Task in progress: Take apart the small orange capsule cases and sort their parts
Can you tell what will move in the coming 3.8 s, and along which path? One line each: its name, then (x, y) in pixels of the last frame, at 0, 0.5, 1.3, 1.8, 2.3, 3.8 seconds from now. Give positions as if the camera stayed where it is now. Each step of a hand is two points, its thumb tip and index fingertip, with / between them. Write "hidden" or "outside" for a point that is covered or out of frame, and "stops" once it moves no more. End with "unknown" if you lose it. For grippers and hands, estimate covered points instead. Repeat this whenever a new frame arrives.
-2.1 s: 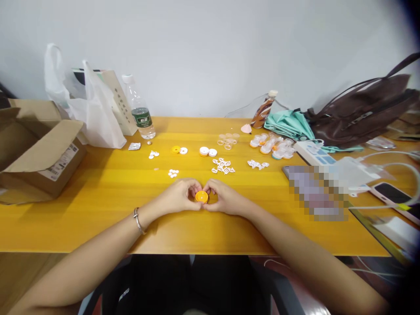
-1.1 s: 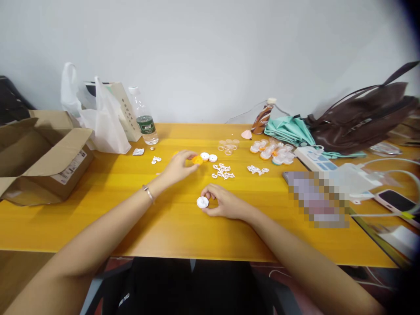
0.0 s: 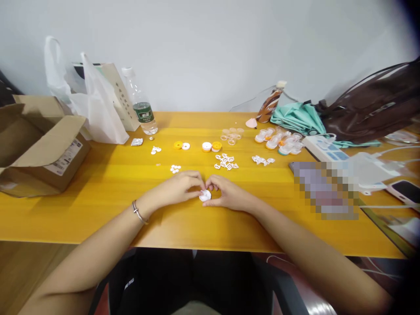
left hand: (204, 194)/(207, 194) (205, 193)/(206, 195) (205, 198)/(204, 197) (176, 167)/(174, 170) (178, 170)/(178, 172) (210, 198)/(206, 197)

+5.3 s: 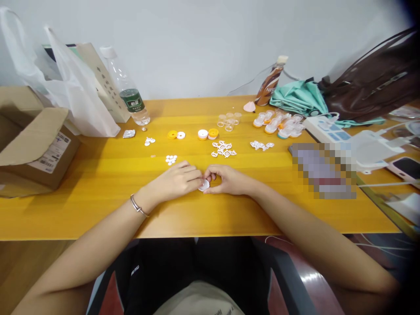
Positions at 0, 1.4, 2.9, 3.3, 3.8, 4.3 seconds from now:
white disc with center hole: (204, 186) (203, 184) (203, 184) (202, 183) (183, 137) (182, 135)
left hand: (200, 184)/(198, 184) (200, 179)/(200, 178) (198, 188)/(198, 175) (202, 189)/(204, 181) (184, 142)/(182, 137) (187, 137)/(184, 131)

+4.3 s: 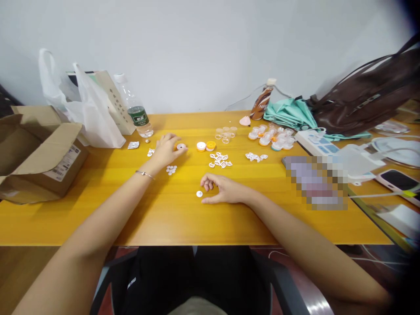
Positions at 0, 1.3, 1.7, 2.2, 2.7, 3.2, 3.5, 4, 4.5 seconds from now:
small white round insert: (199, 193) (193, 183) (153, 153) (150, 152) hidden hidden hidden hidden hidden
capsule case with teal and white base: (277, 145) (274, 145) (248, 142) (198, 186) (191, 187) (195, 193) (195, 192) (192, 191) (191, 200)
clear plastic capsule cover: hidden hidden (256, 134) (200, 180) (198, 181) (203, 187) (202, 187) (200, 185) (199, 190)
left hand: (186, 149)/(183, 143) (192, 183)/(197, 185) (154, 154)/(156, 150) (152, 153)/(153, 149) unknown
right hand: (204, 203)/(203, 188) (275, 144)/(279, 140) (253, 143)/(264, 132) (202, 188)/(202, 174) (199, 192)/(200, 173) (199, 193)/(197, 185) (199, 189)/(199, 177) (194, 196)/(194, 187) (191, 199)/(195, 189)

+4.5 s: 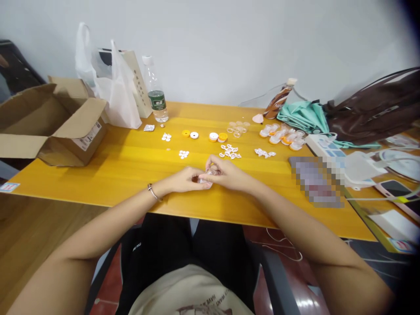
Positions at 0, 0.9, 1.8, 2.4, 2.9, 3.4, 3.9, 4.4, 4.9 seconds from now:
clear plastic capsule cover: (213, 172) (222, 165) hidden hidden hidden hidden hidden hidden hidden
white plastic basket stem: hidden (207, 180) (201, 163) (204, 170) (207, 170) (236, 146) (216, 157) (211, 161) (209, 159)
left hand: (209, 187)/(200, 188) (209, 189)/(202, 189) (205, 170)/(209, 174) (202, 174)/(208, 185) (203, 174)/(204, 183) (208, 183)/(206, 189) (206, 194)/(211, 182) (210, 166)/(214, 158) (209, 166)/(210, 158)
right hand: (204, 179)/(208, 172) (225, 163)/(225, 155) (226, 140)/(230, 139) (206, 171)/(199, 170) (207, 170)/(205, 171) (229, 152)/(224, 155) (220, 156)/(220, 149) (215, 161)/(218, 162) (213, 161)/(215, 159)

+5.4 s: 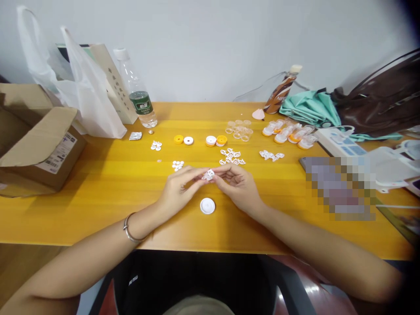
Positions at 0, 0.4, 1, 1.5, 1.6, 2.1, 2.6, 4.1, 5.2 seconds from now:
white plastic basket stem: (209, 176) (207, 176) (209, 179) (208, 176) (208, 177) (207, 179) (200, 168) (207, 182) (203, 176)
white perforated basket flap: hidden hidden hidden hidden hidden (209, 179) (224, 152) hidden hidden
left hand: (205, 180)/(210, 170) (206, 177)/(206, 175) (206, 176)/(206, 176) (207, 175)/(206, 175) (207, 176)/(207, 176) (207, 185)/(211, 176) (202, 174)/(202, 168) (204, 176)/(206, 187) (203, 173)/(203, 188)
right hand: (213, 177)/(212, 173) (211, 177)/(212, 175) (212, 173)/(215, 178) (210, 173)/(214, 177) (210, 174)/(215, 177) (207, 176)/(215, 178) (226, 156)/(224, 156) (209, 187)/(207, 179) (208, 179)/(209, 178)

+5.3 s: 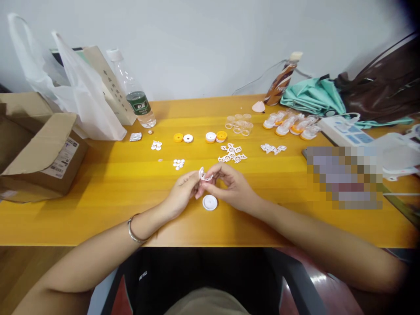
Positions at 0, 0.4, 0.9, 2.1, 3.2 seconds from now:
white plastic basket stem: (201, 173) (203, 173) (196, 168) (204, 179) (280, 152)
white perforated basket flap: (207, 178) (208, 179) (230, 150) hidden hidden
left hand: (202, 170)/(203, 185) (202, 172)/(200, 190) (197, 168)/(196, 185) (206, 176)/(204, 198) (211, 217)/(215, 198)
right hand: (205, 182)/(208, 179) (208, 182)/(211, 183) (228, 151)/(229, 152) (208, 178)/(210, 177) (283, 150)/(284, 154)

